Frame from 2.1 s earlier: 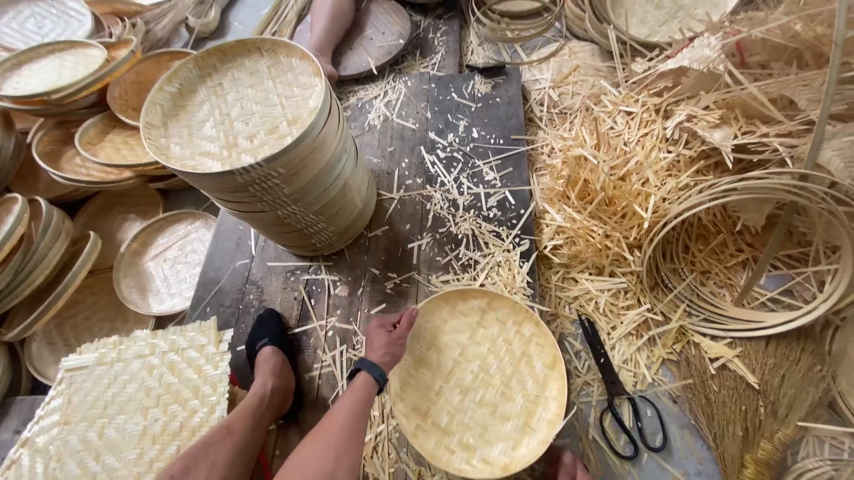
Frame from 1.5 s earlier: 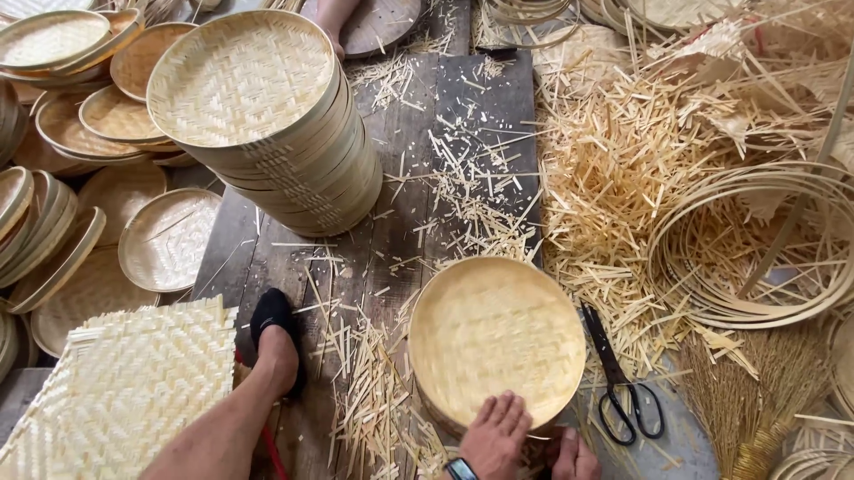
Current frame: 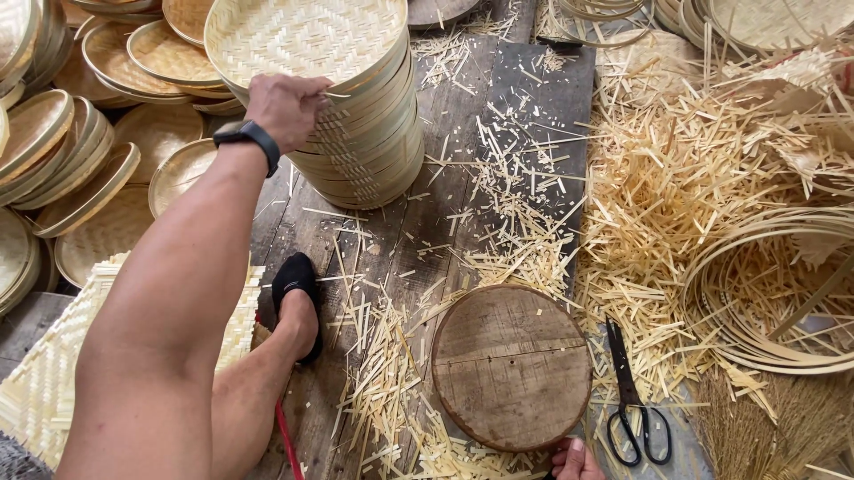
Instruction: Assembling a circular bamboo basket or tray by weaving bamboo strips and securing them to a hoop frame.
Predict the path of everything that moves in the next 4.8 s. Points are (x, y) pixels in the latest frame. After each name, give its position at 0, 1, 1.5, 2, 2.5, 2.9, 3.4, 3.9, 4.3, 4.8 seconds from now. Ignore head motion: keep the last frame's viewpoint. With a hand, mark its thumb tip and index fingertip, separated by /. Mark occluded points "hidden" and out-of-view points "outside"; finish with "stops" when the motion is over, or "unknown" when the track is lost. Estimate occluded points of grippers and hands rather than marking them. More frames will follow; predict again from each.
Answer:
round woven bamboo tray: (307, 27) (302, 38) (315, 66) stops
square woven bamboo mat: (67, 360) (67, 360) (67, 360) (126, 351) (250, 353) (367, 355) (506, 358) (506, 357) (555, 383) (503, 357)
left hand: (316, 92)/(329, 85) (302, 102)/(320, 94) (288, 179)/(285, 133) (172, 469)/(155, 420) unknown
right hand: (579, 437)/(561, 442) (578, 447)/(563, 456) (580, 453)/(562, 457) (513, 455)/(503, 466) (571, 422)/(554, 430) (597, 425)/(575, 432) (571, 398)/(571, 395) (507, 394)/(528, 356) (499, 407)/(507, 369) (499, 402)/(510, 361)

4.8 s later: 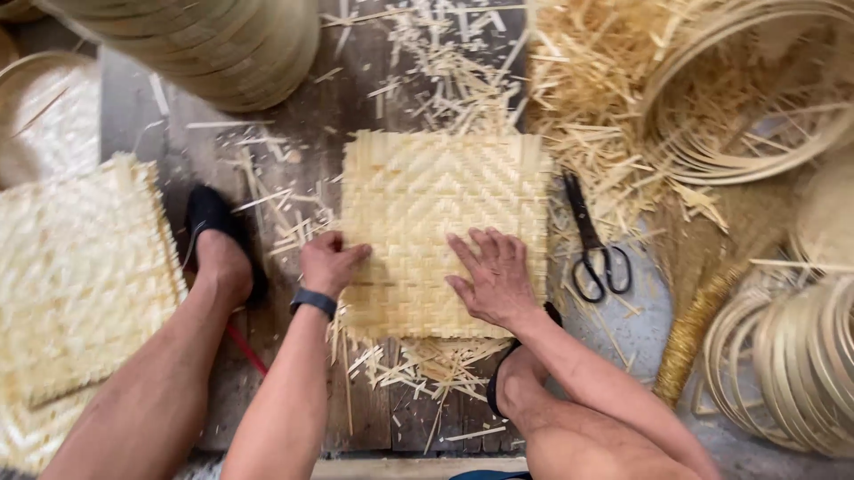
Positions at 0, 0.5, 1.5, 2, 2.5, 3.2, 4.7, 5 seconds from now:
curved flat bamboo strip: hidden hidden outside (654, 371) (530, 400) (553, 402) (353, 257) outside
left hand: (366, 249)/(349, 251) (357, 242)/(339, 247) (369, 199)/(317, 163) (546, 235)/(562, 256) (424, 202)/(436, 311) (388, 204)/(422, 287) (213, 172)/(200, 158) (307, 201)/(316, 128)
right hand: (452, 279)/(454, 236) (704, 246)/(722, 232) outside (765, 316)/(816, 201) (461, 296)/(498, 287) (443, 275)/(493, 275) (562, 376)/(555, 366) outside

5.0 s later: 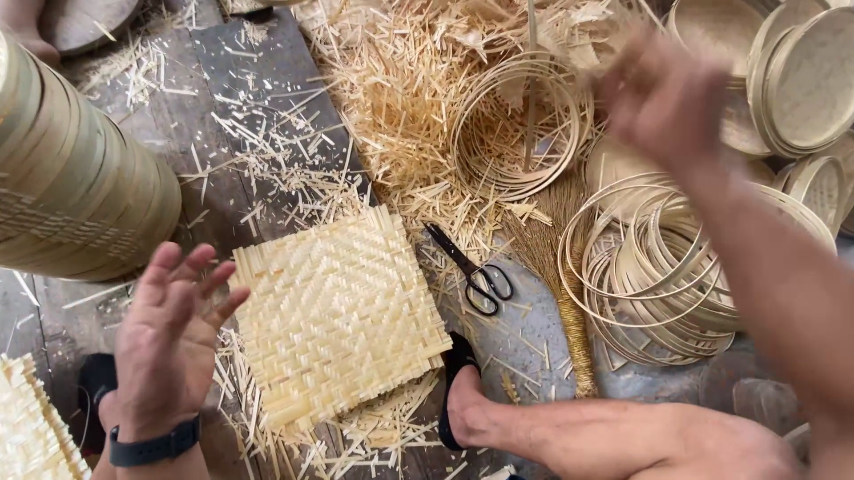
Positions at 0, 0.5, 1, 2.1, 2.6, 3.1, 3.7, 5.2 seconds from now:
bundle of bamboo hoops: (520, 127) (517, 124) (534, 130) (721, 211) (622, 249) (622, 249) (622, 249) hidden
thin bamboo hoop: hidden hidden hidden (815, 196) (381, 207) (333, 278) (367, 331) (337, 304)
left hand: (180, 288)/(179, 244) (364, 370)/(350, 318) (364, 377)/(355, 328) (369, 359)/(357, 316) (234, 255)/(274, 242) (202, 302)/(224, 309) (270, 275)/(271, 303) (267, 341)/(253, 336)
right hand: (598, 66)/(610, 75) (516, 214)/(514, 199) (522, 208)/(520, 180) (761, 238)/(772, 226) (428, 334)/(414, 320) (405, 222)/(391, 204) (420, 235)/(432, 265) (399, 271)/(398, 260)

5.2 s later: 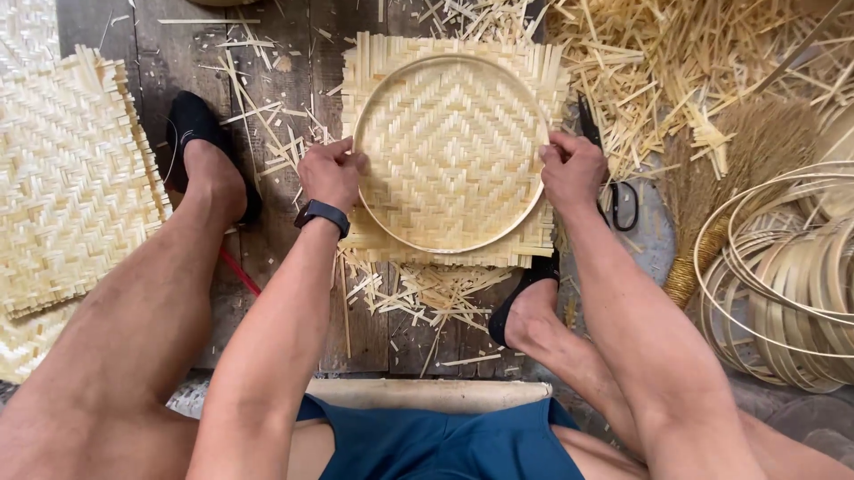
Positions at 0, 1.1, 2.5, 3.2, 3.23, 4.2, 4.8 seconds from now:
square woven bamboo mat: (451, 151) (451, 151) (460, 147) (449, 152) (449, 149) (447, 140) (444, 127)
thin bamboo hoop: (451, 153) (454, 165) (457, 160) (447, 159) (447, 156) (446, 149) (445, 120)
left hand: (359, 156)/(346, 142) (366, 163)/(355, 162) (468, 37)/(453, 51) (438, 41)/(425, 50) (430, 42)/(417, 53) (325, 126)/(333, 143) (301, 73)/(336, 73)
right hand: (543, 150)/(548, 135) (549, 156)/(557, 148) (483, 51)/(479, 55) (518, 73)/(511, 120) (520, 72)/(513, 119) (638, 170)/(645, 187) (614, 127)/(566, 121)

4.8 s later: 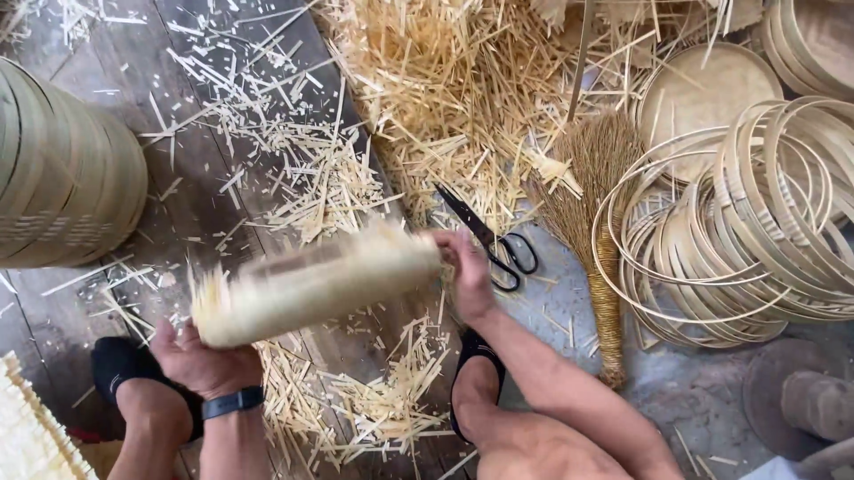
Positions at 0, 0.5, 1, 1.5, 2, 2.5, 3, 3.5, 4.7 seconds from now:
round wooden mold: (318, 271) (364, 304) (357, 316) (350, 314) (354, 316) (355, 314) (348, 314) (348, 316) (350, 325)
square woven bamboo mat: (318, 296) (350, 228) (330, 236) (332, 232) (441, 336) (417, 381) (367, 405) (313, 405) (249, 347)
thin bamboo hoop: (318, 287) (364, 304) (358, 316) (350, 314) (355, 315) (356, 314) (348, 314) (348, 315) (351, 325)
black scissors: (487, 239) (488, 236) (493, 255) (444, 256) (425, 252) (433, 249) (437, 251) (415, 248) (452, 256)
left hand: (174, 317)/(209, 294) (322, 295)/(260, 300) (401, 342)/(327, 278) (407, 292)/(329, 273) (416, 313)/(346, 275) (411, 350)/(373, 277) (383, 371)/(385, 294) (409, 307)/(353, 284) (395, 330)/(323, 300)
right hand: (458, 226)/(423, 231) (498, 260)/(510, 244) (511, 286)/(516, 265) (452, 275)/(477, 252) (456, 271)/(470, 247) (466, 265)/(476, 245) (466, 259)/(477, 249) (430, 268)/(456, 241) (474, 269)/(487, 260)

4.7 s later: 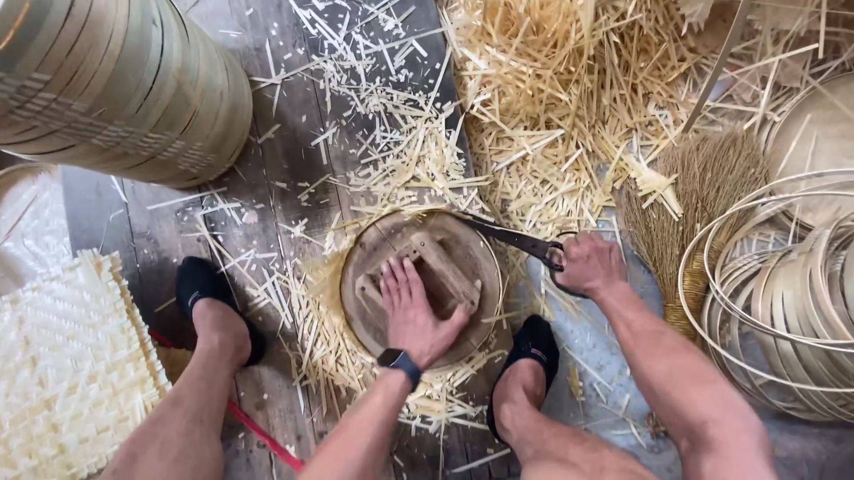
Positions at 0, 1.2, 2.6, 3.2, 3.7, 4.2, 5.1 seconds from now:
square woven bamboo mat: (327, 287) (371, 211) hidden hidden hidden hidden hidden
black scissors: (531, 245) (485, 227) (499, 239) (521, 249) (526, 235) (560, 243) (580, 223)
left hand: (463, 305)/(400, 258) (455, 337)/(443, 262) (462, 343)/(440, 276) (464, 345)/(446, 278) (439, 354)/(441, 291) (472, 330)/(416, 278) (428, 228)/(414, 209)
right hand: (554, 263)/(568, 257) (522, 252)/(536, 238) (531, 262)/(542, 237) (543, 267)/(562, 268) (551, 242)/(565, 241) (562, 267)/(591, 268) (578, 267)/(618, 233)

